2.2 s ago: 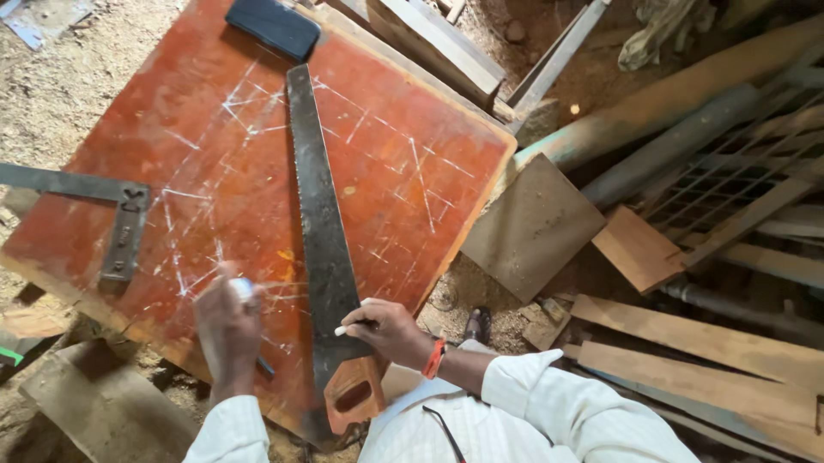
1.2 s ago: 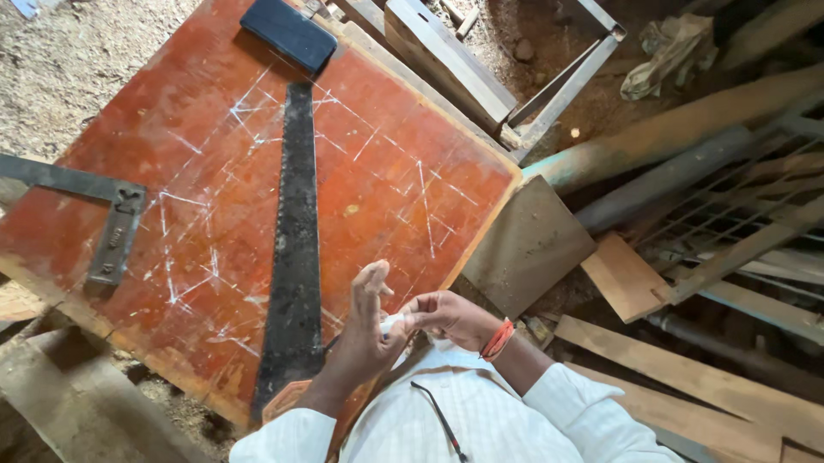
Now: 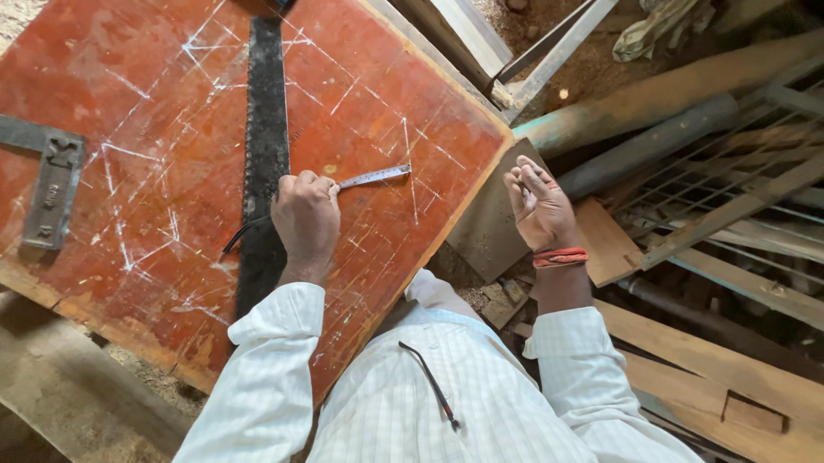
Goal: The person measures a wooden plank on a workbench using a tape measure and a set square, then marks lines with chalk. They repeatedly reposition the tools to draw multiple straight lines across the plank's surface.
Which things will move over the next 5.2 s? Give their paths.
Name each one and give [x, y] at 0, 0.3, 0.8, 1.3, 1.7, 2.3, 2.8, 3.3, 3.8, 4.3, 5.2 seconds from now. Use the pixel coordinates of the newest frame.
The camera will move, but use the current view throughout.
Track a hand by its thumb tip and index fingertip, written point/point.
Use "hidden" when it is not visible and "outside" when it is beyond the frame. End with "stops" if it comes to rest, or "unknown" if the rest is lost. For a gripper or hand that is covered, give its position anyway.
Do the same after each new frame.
small white and blue tape measure: [319, 192] [323, 191] [322, 192] [322, 194] [320, 192] [321, 190] [322, 191] [275, 211] [251, 254] [294, 237] [336, 197]
piece of white chalk: [527, 192] [512, 195] [415, 209] [391, 229] [363, 188] [359, 188] [360, 186] [484, 216] [473, 233] [488, 261] [482, 254]
left hand: [337, 187]/[331, 186] [338, 187]/[332, 187] [335, 184]/[329, 187] [333, 186]/[328, 190] [332, 183]/[327, 188] [333, 183]/[327, 187] [333, 183]/[327, 186] [294, 193]/[289, 192] [267, 237]/[262, 239] [314, 226]/[309, 226] [356, 192]/[347, 190]
right hand: [528, 172]/[522, 164] [520, 180]/[514, 170] [422, 211]/[418, 203] [397, 231]/[387, 224] [370, 193]/[370, 186] [361, 189]/[362, 183] [361, 187]/[364, 182] [487, 219]/[489, 211] [481, 235]/[473, 223] [490, 246]/[485, 248] [486, 258]/[481, 244]

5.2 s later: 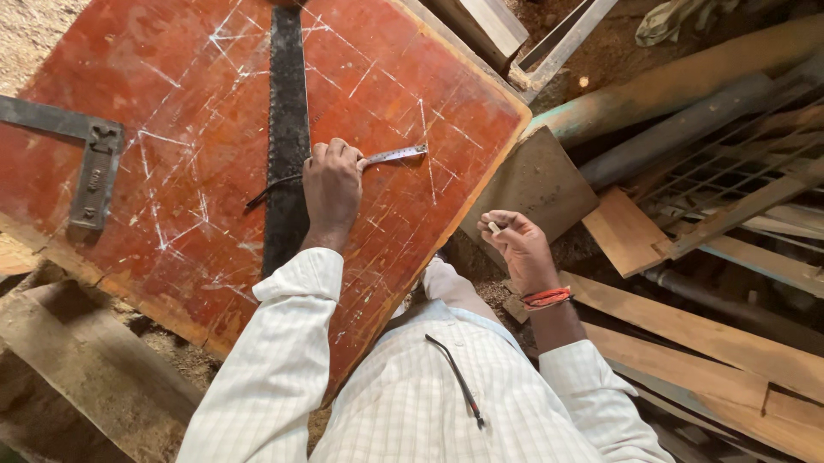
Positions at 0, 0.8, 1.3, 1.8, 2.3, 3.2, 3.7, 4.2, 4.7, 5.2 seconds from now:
small white and blue tape measure: [346, 166] [349, 166] [347, 166] [348, 163] [348, 163] [350, 163] [243, 213] [284, 209] [344, 118] [344, 114]
piece of white chalk: [493, 228] [480, 217] [396, 173] [388, 163] [388, 164] [458, 179] [499, 209] [482, 224] [519, 211] [490, 181]
left hand: [366, 161]/[357, 160] [367, 160]/[360, 161] [366, 160]/[359, 160] [366, 158]/[359, 159] [365, 157]/[358, 160] [366, 157]/[359, 159] [268, 194]/[258, 195] [309, 195]/[302, 193] [364, 114]/[356, 114] [366, 109]/[358, 107]
right hand: [497, 232]/[492, 218] [488, 222]/[479, 215] [402, 177]/[403, 170] [391, 165]/[395, 159] [392, 165]/[395, 160] [463, 183]/[464, 180] [504, 210]/[498, 196] [489, 220]/[483, 212] [523, 211]/[521, 203] [496, 186]/[494, 174]

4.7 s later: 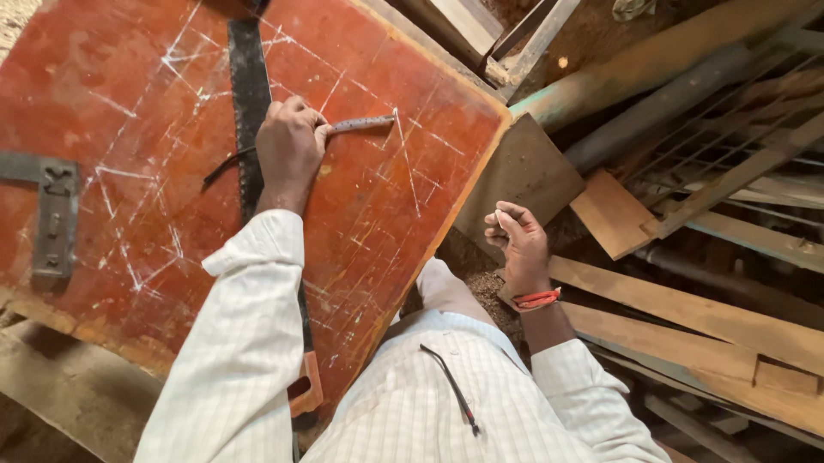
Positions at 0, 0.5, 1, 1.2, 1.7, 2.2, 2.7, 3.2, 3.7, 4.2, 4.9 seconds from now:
small white and blue tape measure: [308, 132] [308, 117] [286, 116] [276, 115] [268, 115] [267, 112] [264, 118] [294, 228] [305, 231] [293, 235] [287, 231]
piece of white chalk: [498, 216] [464, 187] [436, 182] [377, 150] [353, 126] [348, 123] [415, 136] [498, 195] [442, 205] [397, 220] [362, 213]
left hand: [329, 127]/[320, 126] [330, 121]/[321, 120] [327, 120]/[319, 118] [327, 120]/[319, 120] [328, 120]/[319, 123] [327, 121]/[319, 122] [325, 123]/[317, 123] [335, 214]/[331, 212] stops
right hand: [502, 215]/[499, 207] [471, 193]/[469, 180] [439, 187]/[435, 173] [387, 153]/[385, 146] [357, 125]/[358, 122] [354, 127]/[351, 123] [419, 144]/[420, 138] [501, 199]/[505, 194] [447, 214]/[450, 202] [404, 224]/[402, 213] [364, 215]/[365, 209]

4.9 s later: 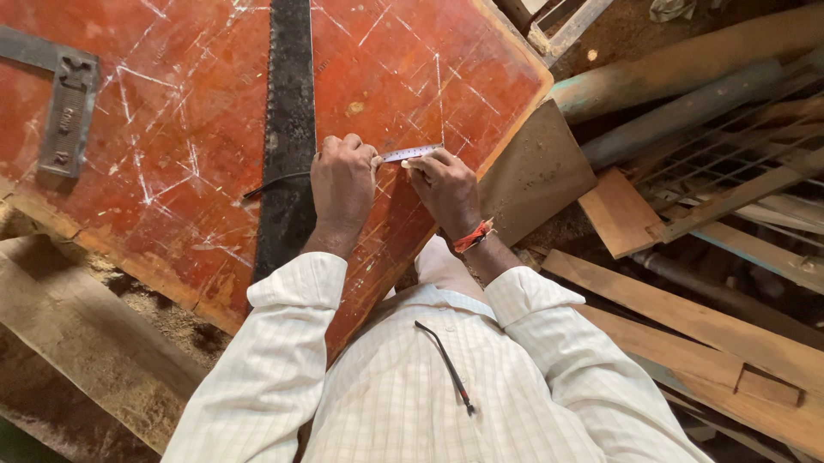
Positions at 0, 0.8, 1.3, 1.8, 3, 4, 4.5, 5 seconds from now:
hand saw with dark blade and orange handle: [290, 154] [290, 154] [290, 154] [279, 195] [297, 217] [303, 208] [304, 204] [306, 202]
small white and blue tape measure: [360, 162] [259, 153] [76, 173] stops
piece of white chalk: [407, 165] [512, 176] [479, 253] [347, 307] hidden hidden hidden hidden
left hand: [381, 158]/[373, 160] [276, 137]/[272, 146] [242, 216]/[208, 213] [266, 256]/[260, 248] [303, 179]/[269, 105] [307, 185]/[275, 102] stops
right hand: [409, 167]/[411, 161] [509, 182]/[510, 171] [486, 263]/[477, 253] [350, 319]/[347, 318] [351, 353]/[345, 355] [361, 347]/[353, 347] [356, 347]/[349, 347] [385, 318]/[379, 315]

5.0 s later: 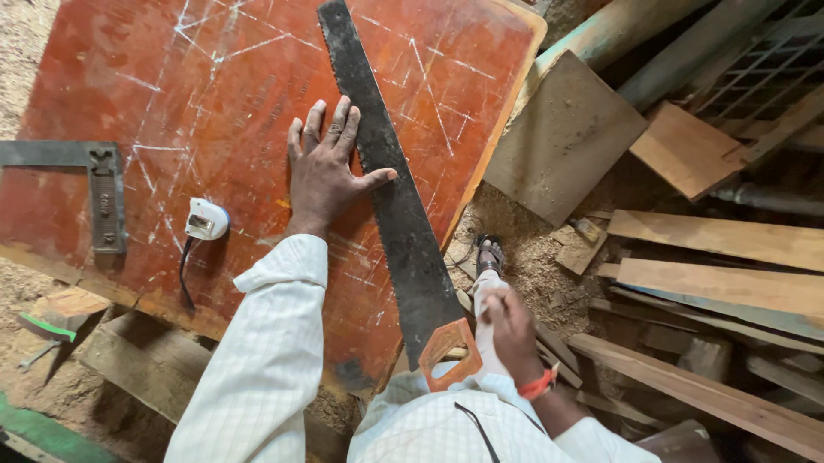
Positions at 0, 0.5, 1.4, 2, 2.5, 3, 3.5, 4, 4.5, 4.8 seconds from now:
hand saw with dark blade and orange handle: [397, 199] [394, 198] [393, 184] [392, 183] [396, 180] [396, 184] [401, 200] [349, 227] [313, 251] [226, 225]
piece of white chalk: hidden [405, 153] [376, 44] [378, 6] [379, 57] [430, 150] [442, 321] [441, 352] [564, 239] [578, 221]
left hand: [396, 179]/[353, 110] [396, 177]/[355, 106] [397, 170]/[356, 96] [396, 171]/[356, 94] [400, 168]/[357, 96] [399, 166]/[356, 100] [398, 163]/[361, 105] [305, 199]/[324, 198] [283, 222]/[274, 217] [217, 245]/[239, 262]
right hand: [489, 297]/[481, 296] [413, 156]/[409, 147] [383, 40]/[379, 36] [388, 3]/outside [385, 61]/[385, 61] [447, 155]/[443, 150] [449, 323]/[441, 320] [454, 346]/[452, 337] [577, 244]/[562, 235] [590, 202]/[593, 228]

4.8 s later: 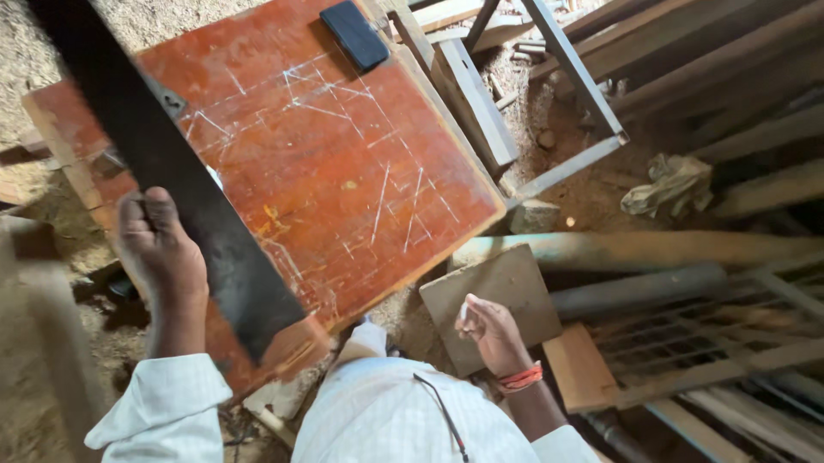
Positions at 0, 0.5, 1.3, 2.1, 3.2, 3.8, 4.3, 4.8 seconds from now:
hand saw with dark blade and orange handle: [180, 180] [162, 244] [471, 125] [544, 105] [427, 247] [420, 237] [435, 236] [429, 241]
piece of white chalk: [463, 310] [463, 257] hidden hidden hidden hidden hidden hidden
left hand: [161, 192]/[168, 219] [137, 251]/[146, 259] [354, 258]/[333, 244] [359, 280]/[319, 273] [334, 295]/[333, 306] [348, 290]/[308, 287] [339, 295]/[287, 304] [341, 295]/[285, 303]
right hand: [477, 298]/[473, 319] [462, 257]/[460, 266] [540, 217]/[546, 241] [592, 233]/[595, 265] [505, 199]/[523, 184] [514, 153]/[528, 148] [562, 173]/[582, 178] [564, 177]/[585, 183]

